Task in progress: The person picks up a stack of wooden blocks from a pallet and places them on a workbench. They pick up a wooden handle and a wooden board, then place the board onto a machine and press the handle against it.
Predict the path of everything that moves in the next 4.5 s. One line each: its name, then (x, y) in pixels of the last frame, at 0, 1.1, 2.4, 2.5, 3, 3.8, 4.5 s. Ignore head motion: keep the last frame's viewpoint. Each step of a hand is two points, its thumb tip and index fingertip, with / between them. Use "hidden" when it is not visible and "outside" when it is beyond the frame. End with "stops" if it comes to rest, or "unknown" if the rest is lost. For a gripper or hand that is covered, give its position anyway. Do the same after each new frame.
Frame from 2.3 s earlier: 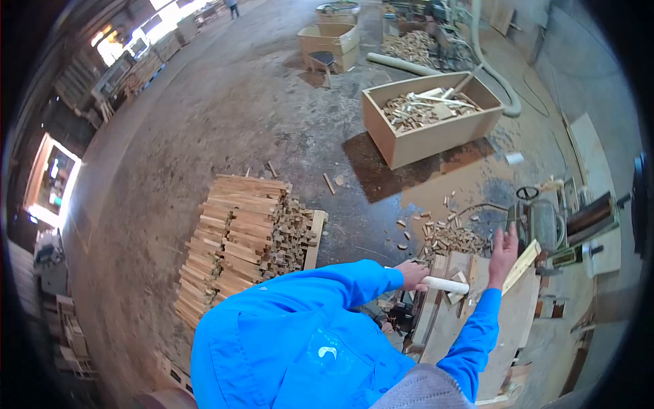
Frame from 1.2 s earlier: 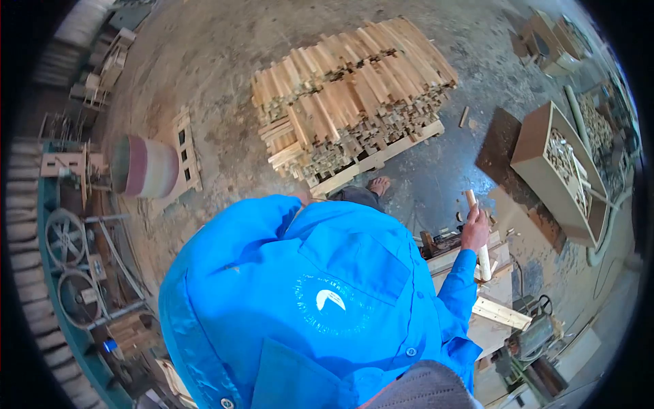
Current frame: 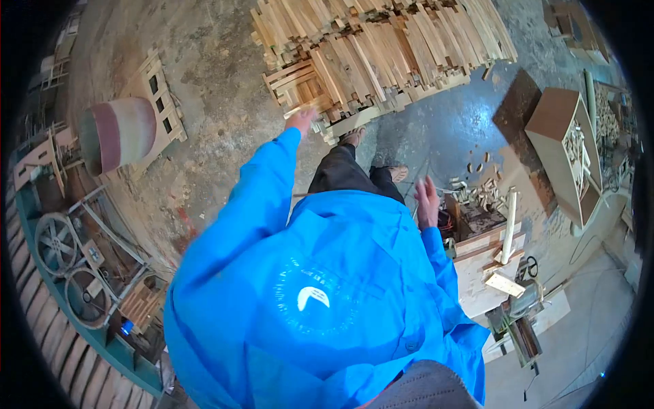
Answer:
bundle of wooden blocks: (338, 72) (338, 79) (335, 80) (334, 80) (333, 77) (332, 78) (444, 151)
left hand: (317, 109)/(308, 115) (324, 65)/(323, 73) (320, 69)/(317, 79) (319, 69)/(317, 77) (316, 69)/(321, 76) (311, 73)/(322, 79) (430, 131)/(426, 130)
right hand: (420, 182)/(426, 175) (368, 87)/(368, 90) (359, 92)/(360, 94) (355, 93)/(356, 94) (351, 84)/(354, 90) (345, 91)/(348, 93) (445, 186)/(444, 174)

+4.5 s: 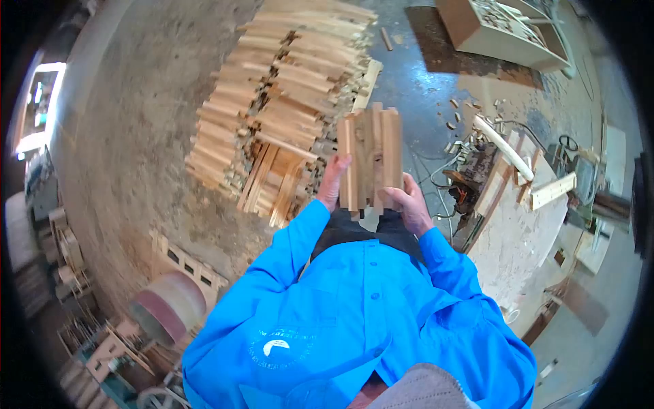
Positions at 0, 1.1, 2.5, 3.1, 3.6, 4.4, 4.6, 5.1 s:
bundle of wooden blocks: (370, 161) (524, 270) (527, 266) stops
left hand: (344, 158)/(351, 154) (538, 264)/(528, 248) (528, 267)/(531, 251) (539, 187)/(537, 177) (404, 120)/(395, 119) (355, 209)/(349, 216) (355, 219)/(348, 224) (352, 217)/(340, 222)
right hand: (388, 189)/(389, 176) (511, 284)/(509, 277) (530, 277)/(517, 279) (545, 199)/(550, 199) (493, 139)/(501, 132) (488, 145)/(500, 132) stops

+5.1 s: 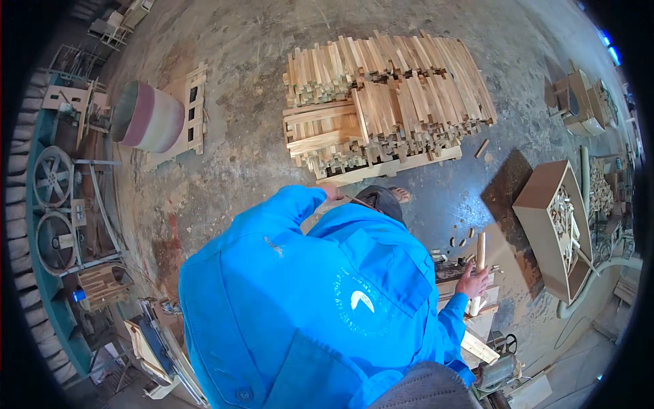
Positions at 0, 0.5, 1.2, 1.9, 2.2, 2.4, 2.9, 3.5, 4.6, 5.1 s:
round wooden handle of sliding saw table: (479, 269) (476, 272) (471, 278) (471, 277) (479, 275) (475, 289) (469, 290) (469, 291) (465, 291) (464, 313)
narrow wooden block: hidden hidden hidden hidden hidden hidden (426, 381) (451, 378) (477, 362) (471, 377)
left hand: (344, 201)/(332, 196) (397, 171)/(388, 168) (429, 153)/(418, 149) (482, 176)/(477, 169) (491, 238)/(496, 234) (489, 267)/(499, 265) (470, 291)/(480, 287) (471, 297)/(479, 284) (470, 293)/(477, 286) (467, 317)/(474, 311)
right hand: (472, 261)/(489, 266) (476, 260)/(491, 265) (472, 264)/(492, 264) (474, 262)/(491, 265) (486, 262)/(500, 273) (480, 299)/(484, 314) (425, 361)/(420, 372) (444, 370)/(439, 376) (475, 358)/(470, 360) (469, 373)/(465, 374)

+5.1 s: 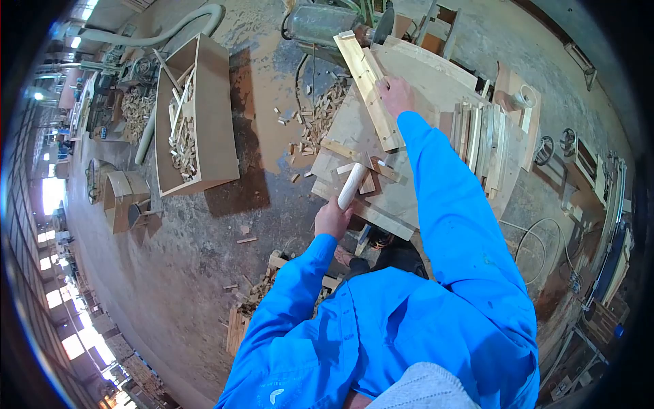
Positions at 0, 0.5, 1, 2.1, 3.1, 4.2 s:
round wooden handle of sliding saw table: (352, 187) (362, 163) (352, 186) (355, 178) (345, 202) (352, 184)
narrow wooden block: (376, 71) (389, 53) (385, 75) (376, 56) (372, 77) (371, 52)
left hand: (353, 208)/(339, 204) (363, 185)/(349, 181) (356, 203)/(340, 203) (358, 197)/(343, 197) (346, 222)/(333, 218) (353, 202)/(341, 201)
right hand: (377, 84)/(384, 81) (391, 62)/(395, 61) (392, 89)/(395, 86) (380, 63)/(381, 61) (375, 87)/(377, 87) (372, 55)/(375, 58)

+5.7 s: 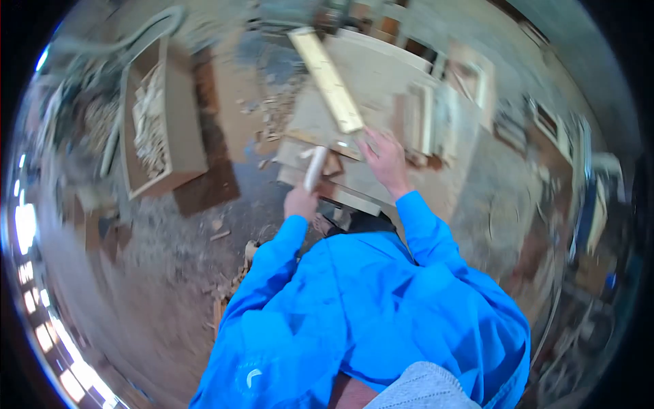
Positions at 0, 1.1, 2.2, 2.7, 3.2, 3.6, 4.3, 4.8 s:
round wooden handle of sliding saw table: (315, 170) (314, 175) (315, 176) (315, 175) (319, 160) (326, 138) (327, 139) (322, 155)
narrow wooden block: hidden (401, 121) (354, 60) (330, 59) (334, 48) (342, 33) (355, 36) (333, 38)
left hand: (319, 193)/(308, 189) (319, 192)/(305, 192) (319, 193)/(305, 193) (319, 191)/(306, 192) (322, 177)/(311, 177) (331, 155)/(317, 156) (332, 153)/(317, 156) (324, 173)/(311, 172)
right hand: (366, 143)/(372, 130) (406, 141)/(415, 136) (352, 72)/(358, 69) (326, 70)/(336, 70) (331, 57)/(341, 57) (339, 41)/(348, 41) (358, 48)/(363, 45) (340, 46)/(340, 46)

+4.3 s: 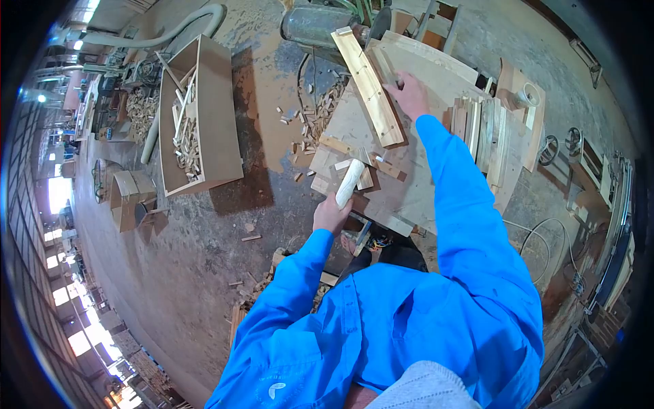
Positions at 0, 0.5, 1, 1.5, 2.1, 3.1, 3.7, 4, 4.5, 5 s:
round wooden handle of sliding saw table: (349, 184) (343, 199) (343, 196) (350, 181) (347, 188) (346, 192) (356, 170) (356, 180) (345, 193) (340, 206)
narrow wooden block: (386, 70) (363, 69) (363, 65) (374, 56) (377, 71) (364, 58) (373, 43) hidden hidden hidden
left hand: (352, 200)/(338, 201) (343, 219)/(331, 215) (345, 216)/(333, 212) (351, 200)/(339, 197) (348, 207)/(336, 205) (346, 209)/(335, 209) (355, 188)/(343, 188) (353, 202)/(343, 198) (344, 219)/(335, 209) (342, 227)/(329, 223)
right hand: (389, 84)/(395, 79) (370, 80)/(370, 78) (368, 75)/(370, 73) (375, 62)/(376, 61) (381, 79)/(385, 76) (365, 62)/(368, 62) (368, 50)/(373, 50) (397, 70)/(401, 68) (240, 130)/(250, 90) (428, 186)/(446, 170)

